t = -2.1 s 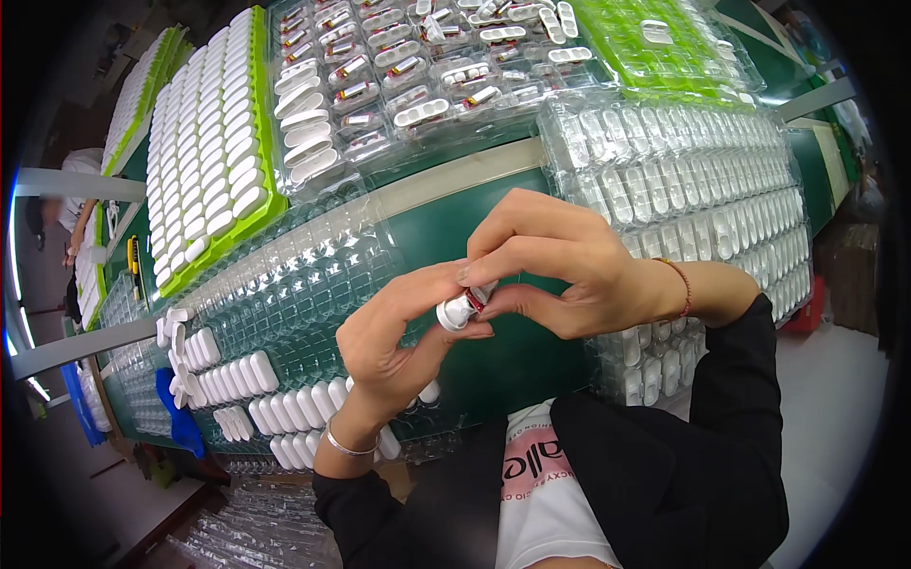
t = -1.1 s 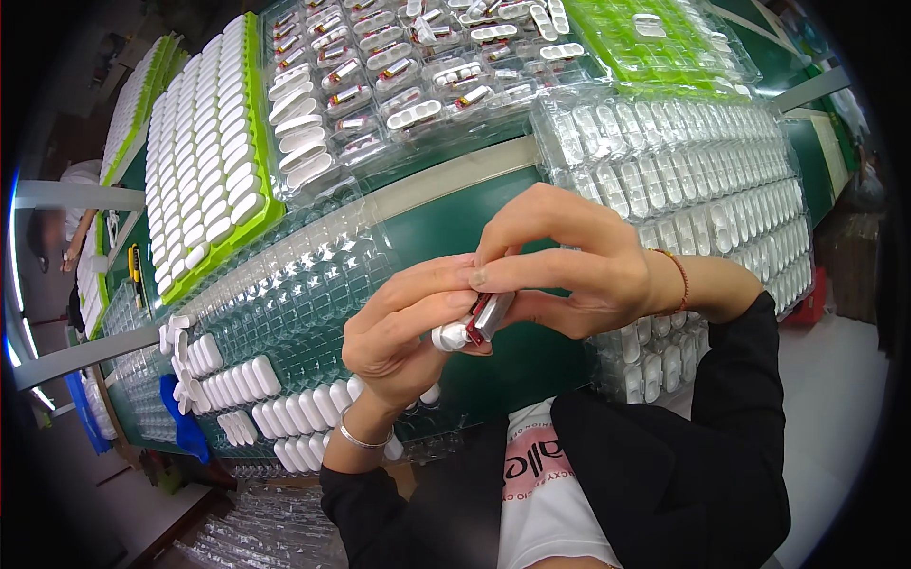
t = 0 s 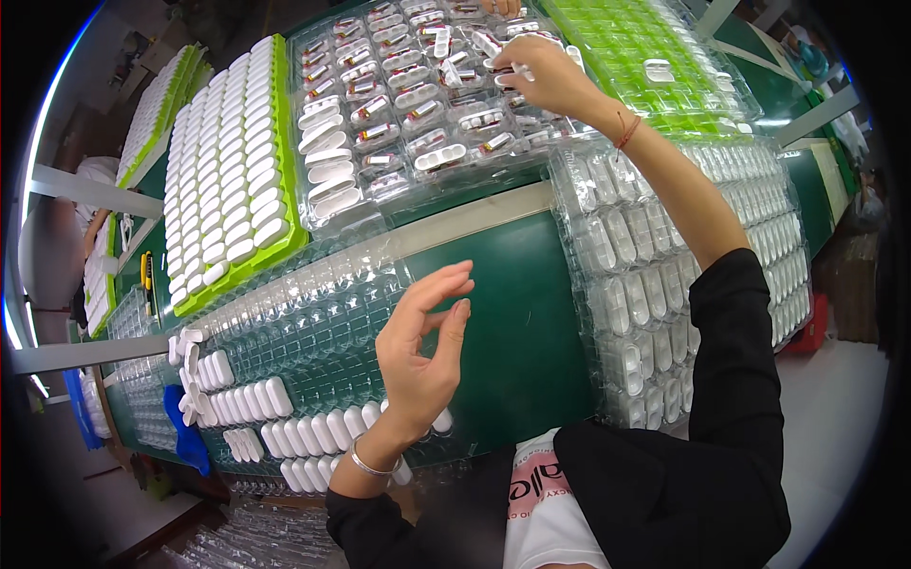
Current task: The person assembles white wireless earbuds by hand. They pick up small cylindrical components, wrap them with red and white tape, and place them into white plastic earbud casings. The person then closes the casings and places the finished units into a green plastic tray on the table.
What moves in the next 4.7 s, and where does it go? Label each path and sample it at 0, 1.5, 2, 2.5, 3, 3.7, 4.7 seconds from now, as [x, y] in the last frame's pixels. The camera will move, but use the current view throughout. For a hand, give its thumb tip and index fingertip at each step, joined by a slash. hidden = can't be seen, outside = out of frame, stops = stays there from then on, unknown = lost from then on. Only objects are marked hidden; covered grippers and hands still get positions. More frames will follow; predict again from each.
white casing insert with red circuit board and battery: hidden [483, 294] [475, 305] [474, 314] [473, 317] [479, 338] [512, 81]
left hand: [462, 309]/[460, 274] [473, 308]/[466, 272] [478, 326]/[457, 291] [476, 330]/[462, 303] [469, 336]/[459, 312] [475, 354]/[457, 345] [457, 318]/[456, 293]
right hand: [504, 79]/[498, 66] [509, 295]/[492, 268] [491, 312]/[479, 280] [495, 318]/[493, 291] [490, 322]/[484, 303] [490, 374]/[468, 307] [519, 101]/[510, 92]

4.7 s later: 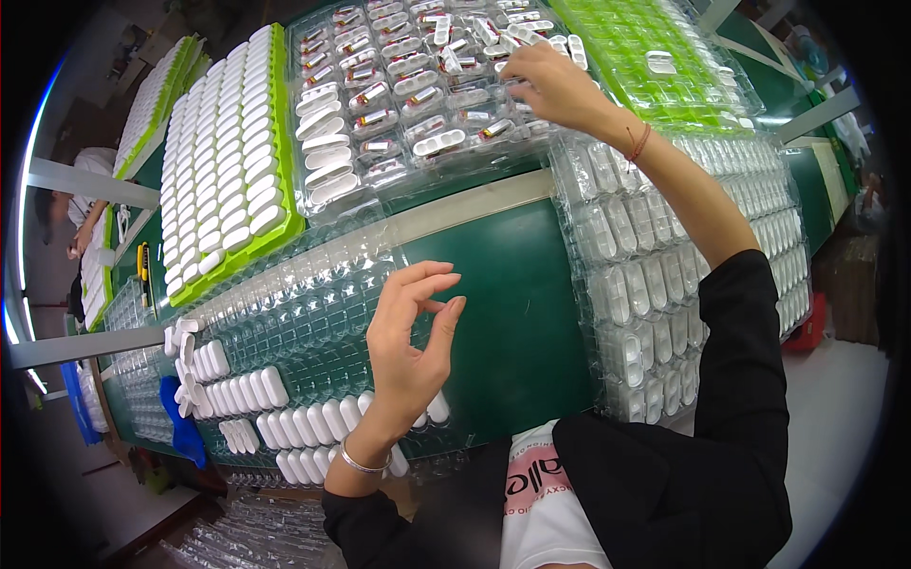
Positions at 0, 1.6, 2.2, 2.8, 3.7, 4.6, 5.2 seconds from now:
white casing insert with red circuit board and battery: hidden [482, 296] [479, 313] [482, 314] [485, 311] [477, 275] [465, 287]
left hand: [454, 304]/[454, 279] [483, 310]/[466, 278] [487, 336]/[465, 302] [496, 332]/[468, 303] [493, 327]/[475, 300] [473, 296]/[455, 259] [466, 303]/[441, 264]
right hand: [519, 89]/[511, 79] [509, 292]/[513, 279] [504, 325]/[492, 299] [502, 313]/[509, 294] [508, 311]/[503, 290] [518, 269]/[506, 213] [515, 283]/[503, 269]

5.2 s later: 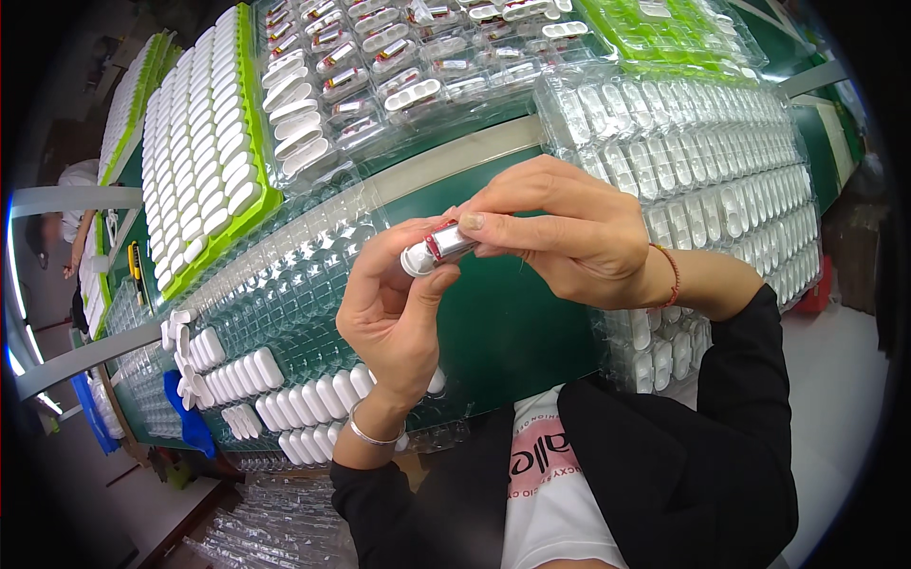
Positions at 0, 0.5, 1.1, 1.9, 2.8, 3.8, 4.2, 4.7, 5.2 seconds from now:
white casing insert with red circuit board and battery: [438, 248] [442, 247] [459, 248] [510, 262] [469, 250] [482, 269] [469, 258] [471, 265] [478, 268]
left hand: [443, 266]/[412, 225] [457, 270]/[424, 227] [462, 278]/[428, 227] [438, 257]/[439, 215] [460, 272]/[450, 232] [479, 277]/[485, 252] [470, 275]/[455, 234] [476, 279]/[464, 238] [481, 283]/[470, 242]
right hand: [497, 240]/[478, 225] [497, 237]/[477, 229] [496, 229]/[476, 208] [504, 217]/[478, 212] [505, 262]/[483, 237] [515, 281]/[493, 273] [511, 250]/[480, 243] [513, 250]/[487, 251] [518, 254]/[497, 253]

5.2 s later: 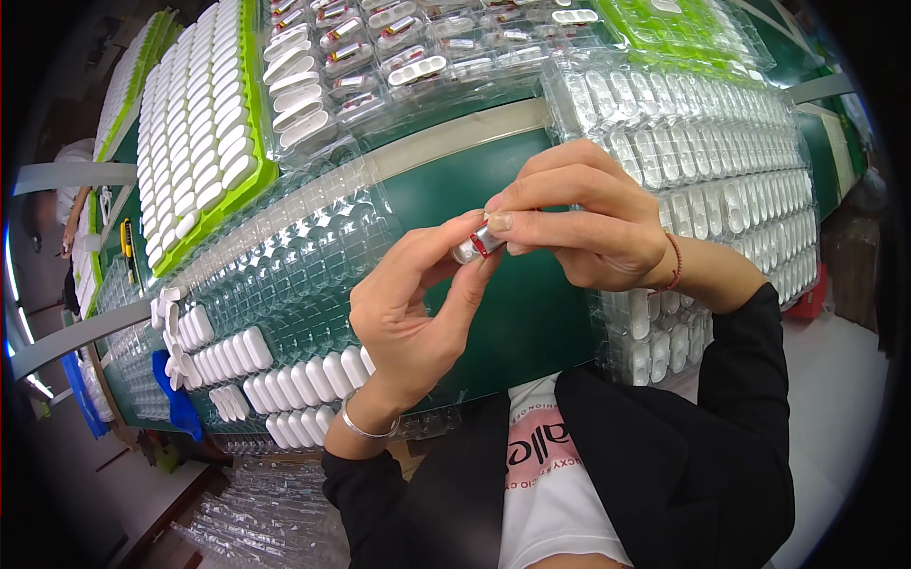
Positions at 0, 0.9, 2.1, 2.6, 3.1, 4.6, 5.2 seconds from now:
white casing insert with red circuit board and battery: hidden hidden outside [408, 103] [435, 227] [465, 255] [477, 252]
left hand: [482, 260]/[473, 216] [477, 265]/[461, 207] [444, 236]/[455, 219] [434, 174]/[391, 127] [438, 244]/[415, 199] [485, 283]/[454, 246] [502, 276]/[469, 239]
right hand: [522, 231]/[502, 225] [512, 249]/[501, 222] [431, 0]/outside [434, 87]/[397, 70] [493, 225]/[436, 207] [494, 259]/[474, 231] [505, 253]/[494, 231]

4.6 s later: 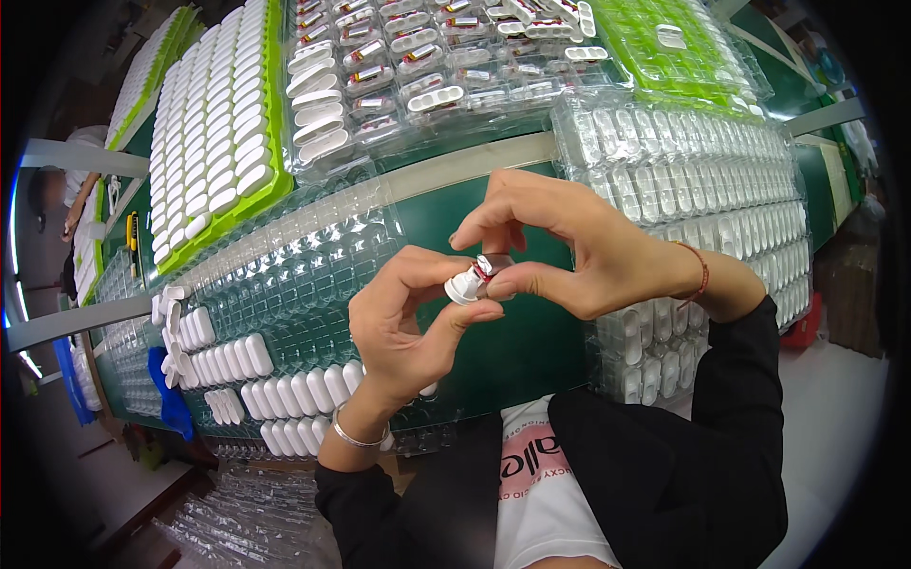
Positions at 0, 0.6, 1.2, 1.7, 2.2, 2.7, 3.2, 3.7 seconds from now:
white casing insert with red circuit board and battery: [475, 279] [486, 276] [478, 289] [482, 300] [478, 266] [483, 235] [469, 269] [467, 271]
left hand: [492, 306]/[466, 269] [507, 300]/[480, 264] [499, 309]/[477, 275] [503, 320]/[468, 289] [491, 284]/[455, 263] [480, 264]/[445, 227] [488, 291]/[455, 249] [492, 293]/[454, 252]
right hand: [502, 284]/[486, 257] [511, 278]/[504, 258] [498, 287]/[496, 266] [503, 303]/[518, 290] [501, 266]/[505, 252] [511, 229]/[499, 184] [518, 257]/[502, 239] [511, 268]/[501, 247]

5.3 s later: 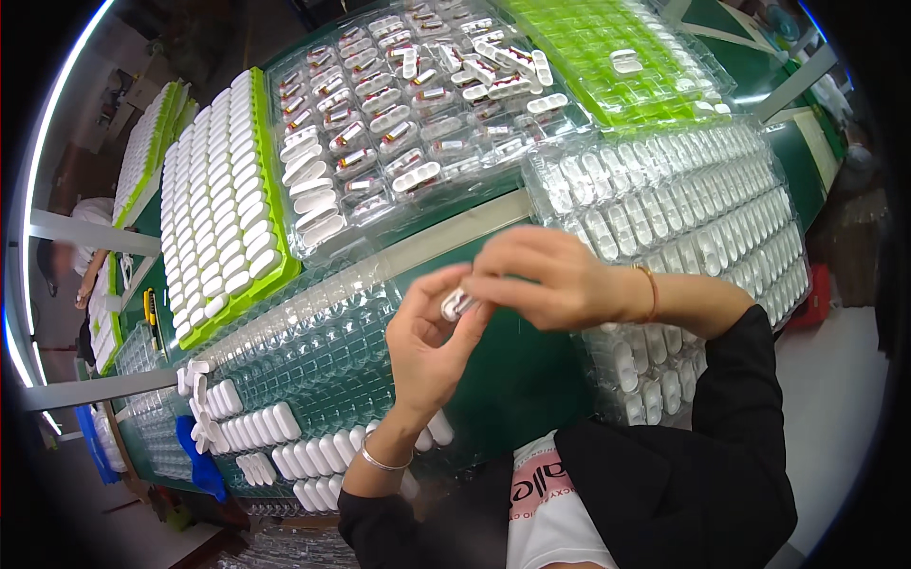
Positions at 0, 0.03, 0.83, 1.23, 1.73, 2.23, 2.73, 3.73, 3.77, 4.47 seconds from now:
white casing insert with red circuit board and battery: [460, 302] [458, 278] hidden hidden hidden hidden hidden hidden hidden hidden
white casing insert with red circuit board and battery: [410, 63] [410, 63] [415, 46] [385, 101] [431, 263] [437, 280] [438, 327] [453, 352] [454, 354] [464, 361]
left hand: [485, 312]/[461, 267] [481, 307]/[453, 260] [456, 324]/[462, 307] [429, 315]/[431, 290] [421, 299]/[402, 275] [423, 300]/[404, 283] [444, 325]/[424, 296] [461, 338]/[438, 327] [462, 339]/[439, 329] [478, 353]/[453, 332]
right hand: [499, 289]/[477, 283] [494, 251]/[472, 240] [401, 66]/[416, 50] [385, 85]/[376, 80] [449, 267]/[423, 247] [462, 285]/[436, 270] [471, 327]/[447, 305] [471, 355]/[444, 321] [472, 357]/[445, 321] [481, 357]/[467, 333]

